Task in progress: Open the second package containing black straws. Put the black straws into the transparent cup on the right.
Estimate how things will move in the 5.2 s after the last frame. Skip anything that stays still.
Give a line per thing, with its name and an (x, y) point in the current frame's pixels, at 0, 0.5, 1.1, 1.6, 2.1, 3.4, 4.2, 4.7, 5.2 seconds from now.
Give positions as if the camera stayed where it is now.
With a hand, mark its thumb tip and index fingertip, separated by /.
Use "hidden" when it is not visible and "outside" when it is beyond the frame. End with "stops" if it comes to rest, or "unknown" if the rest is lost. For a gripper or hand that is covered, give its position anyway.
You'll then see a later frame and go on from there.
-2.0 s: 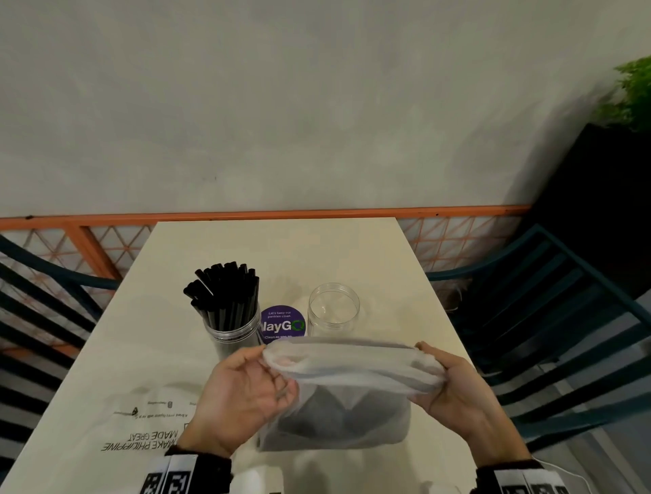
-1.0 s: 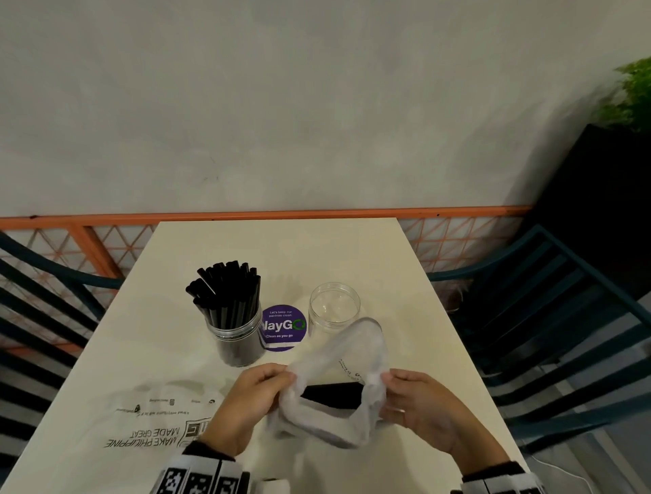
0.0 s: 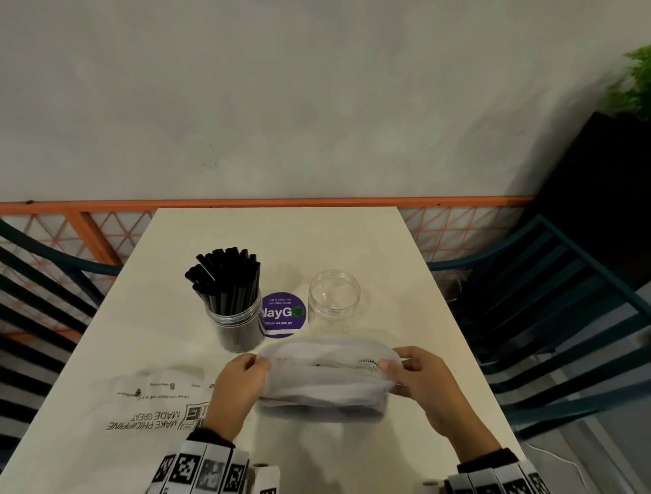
translucent plastic straw bag with warning text: (325, 379) (328, 381) (334, 394) (337, 384) (330, 384) (340, 400) (348, 372) (310, 373) (333, 376)
bundle of thin black straws: (323, 403) (328, 399) (334, 413) (336, 393) (330, 391) (340, 406) (324, 383) (325, 377) (351, 372)
left hand: (267, 359)/(269, 373) (270, 368)/(265, 355) (285, 383)/(270, 355) (279, 377)/(284, 377) (263, 375)/(268, 377) (282, 378)/(270, 369) (290, 383)/(312, 346) (321, 367)/(334, 342) (293, 363)/(301, 335)
right hand: (382, 361)/(383, 358) (385, 381)/(398, 368) (393, 378)/(398, 370) (394, 377)/(394, 372) (392, 382)/(401, 368) (391, 404)/(399, 393) (321, 391)/(313, 370) (305, 389)/(308, 351) (356, 375)/(346, 367)

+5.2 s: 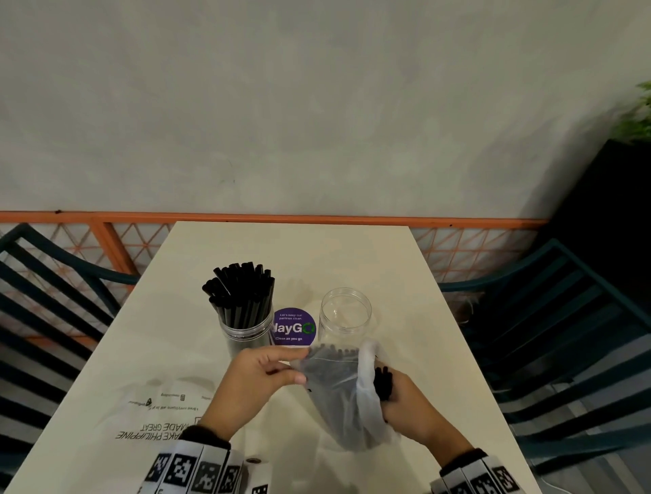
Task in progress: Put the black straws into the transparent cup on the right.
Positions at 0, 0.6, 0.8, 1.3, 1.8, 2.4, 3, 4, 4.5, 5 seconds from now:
translucent plastic straw bag with warning text: (344, 395) (343, 399) (343, 403) (343, 393) (340, 390) (331, 393) (330, 403) (323, 398) (344, 396) (341, 384)
bundle of thin black straws: (361, 392) (377, 388) (375, 389) (372, 381) (371, 374) (365, 379) (364, 378) (339, 360) (347, 348) (357, 340)
left hand: (304, 380)/(313, 353) (298, 359)/(295, 364) (318, 392)/(317, 350) (320, 368)/(315, 381) (324, 372)/(324, 364) (316, 365)/(320, 347) (320, 359)/(317, 367) (283, 359)/(286, 335) (316, 368)/(295, 339) (346, 389)/(323, 336)
right hand: (366, 396)/(356, 387) (364, 390)/(362, 373) (357, 405)/(355, 374) (350, 401)/(356, 364) (347, 397)/(350, 358) (343, 404)/(351, 352) (340, 412)/(351, 360) (348, 421)/(343, 376) (377, 397)/(367, 370) (372, 381)/(384, 377)

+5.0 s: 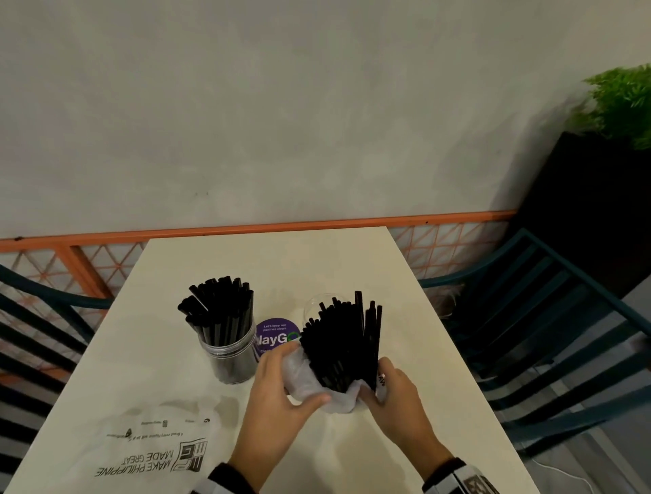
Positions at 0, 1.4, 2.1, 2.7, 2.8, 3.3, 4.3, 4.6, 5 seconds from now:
translucent plastic straw bag with warning text: (328, 392) (353, 409) (357, 422) (359, 425) (366, 408) (411, 267) (371, 240) (336, 262) (328, 275)
bundle of thin black straws: (341, 346) (324, 358) (364, 345) (372, 368) (363, 365) (367, 279) (341, 297) (322, 313) (332, 304)
left hand: (332, 397)/(305, 346) (349, 392)/(329, 344) (378, 350)/(377, 329) (396, 360)/(391, 349) (386, 344)/(380, 334) (372, 316)/(331, 256) (350, 324)/(322, 293) (346, 328)/(304, 286) (306, 302)/(314, 279)
right hand: (359, 386)/(371, 380) (368, 400)/(362, 387) (370, 420)/(364, 408) (379, 417)/(368, 411) (387, 400)/(379, 394) (408, 268)/(407, 263) (354, 273)/(346, 268) (330, 316)/(328, 318) (335, 325)/(336, 284)

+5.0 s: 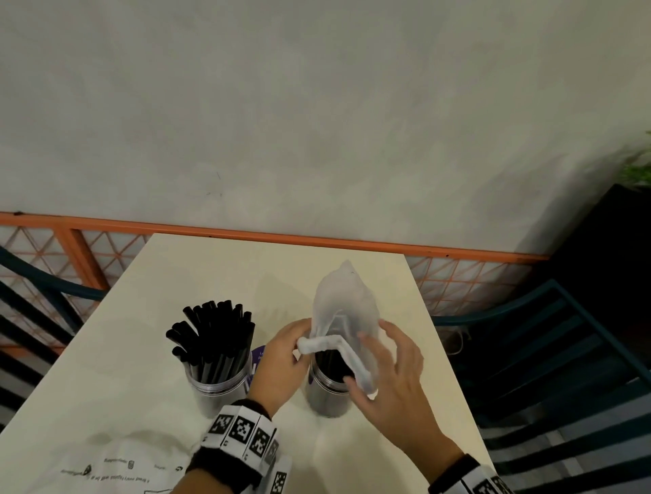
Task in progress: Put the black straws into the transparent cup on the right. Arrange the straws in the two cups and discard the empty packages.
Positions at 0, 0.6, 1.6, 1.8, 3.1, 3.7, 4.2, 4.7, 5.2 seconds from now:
translucent plastic straw bag with warning text: (343, 321) (333, 252) (266, 490) outside (135, 466) (170, 488) outside (100, 493) (100, 493)
bundle of thin black straws: (334, 362) (334, 362) (334, 362) (334, 362) (334, 362) (334, 362) (334, 362) (334, 362) (349, 341)
left hand: (313, 345)/(326, 323) (329, 321)/(338, 300) outside outside outside outside outside outside/(240, 454) (364, 392)/(304, 324)
right hand: (344, 382)/(352, 336) (394, 336)/(390, 300) outside outside outside outside outside (369, 463)/(362, 453) (343, 392)/(370, 327)

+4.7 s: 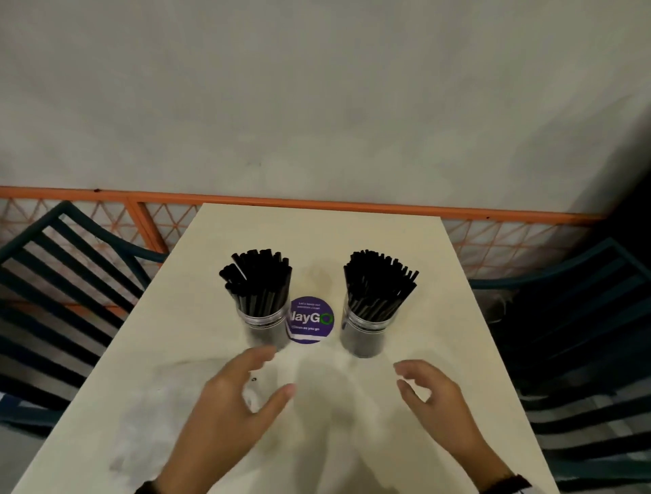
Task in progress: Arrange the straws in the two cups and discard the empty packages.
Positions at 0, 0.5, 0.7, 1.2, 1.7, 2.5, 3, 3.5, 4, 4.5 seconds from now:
left hand: (295, 394)/(279, 356) (389, 325)/(335, 271) (390, 318)/(354, 250) (396, 303)/(363, 251) (396, 297)/(371, 256) (381, 322)/(352, 252) (388, 278)/(388, 240) (381, 317)/(347, 263) (258, 303)/(215, 257) (271, 292)/(252, 249)
right hand: (394, 387)/(387, 375) (370, 326)/(396, 270) (353, 312)/(393, 249) (365, 311)/(384, 270) (358, 293)/(362, 267) (363, 319)/(391, 265) (370, 338)/(378, 295) (372, 319)/(405, 268) (287, 347)/(297, 317) (247, 301)/(265, 255)

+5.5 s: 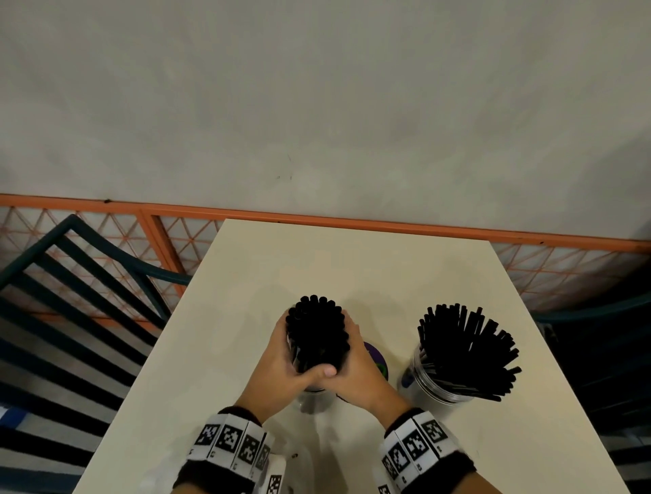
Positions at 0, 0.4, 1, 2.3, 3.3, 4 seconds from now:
translucent plastic straw bag with warning text: (295, 463) (295, 463) outside hidden outside outside
left hand: (339, 368)/(306, 305) (242, 426)/(233, 383) outside outside outside outside
right hand: (294, 371)/(321, 303) (331, 422)/(359, 370) outside outside outside outside

